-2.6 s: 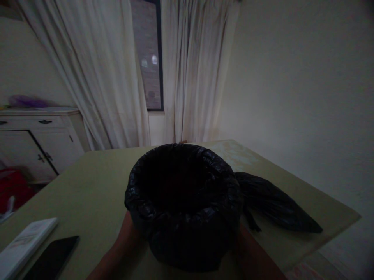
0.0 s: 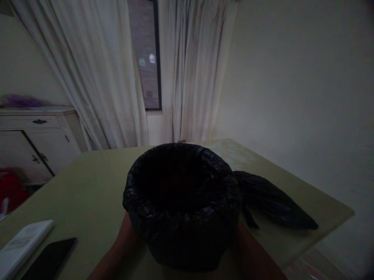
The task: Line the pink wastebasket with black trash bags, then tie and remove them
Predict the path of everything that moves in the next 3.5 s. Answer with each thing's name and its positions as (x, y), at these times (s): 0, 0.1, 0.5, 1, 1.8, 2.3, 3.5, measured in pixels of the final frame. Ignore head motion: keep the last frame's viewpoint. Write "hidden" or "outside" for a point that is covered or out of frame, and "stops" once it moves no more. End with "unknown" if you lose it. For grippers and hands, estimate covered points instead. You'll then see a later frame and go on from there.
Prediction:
pink plastic wastebasket: hidden hidden (181, 212) (180, 220) (188, 258) stops
open black trash bag: hidden hidden (181, 198) (180, 200) (182, 208) (184, 174) (26, 110)

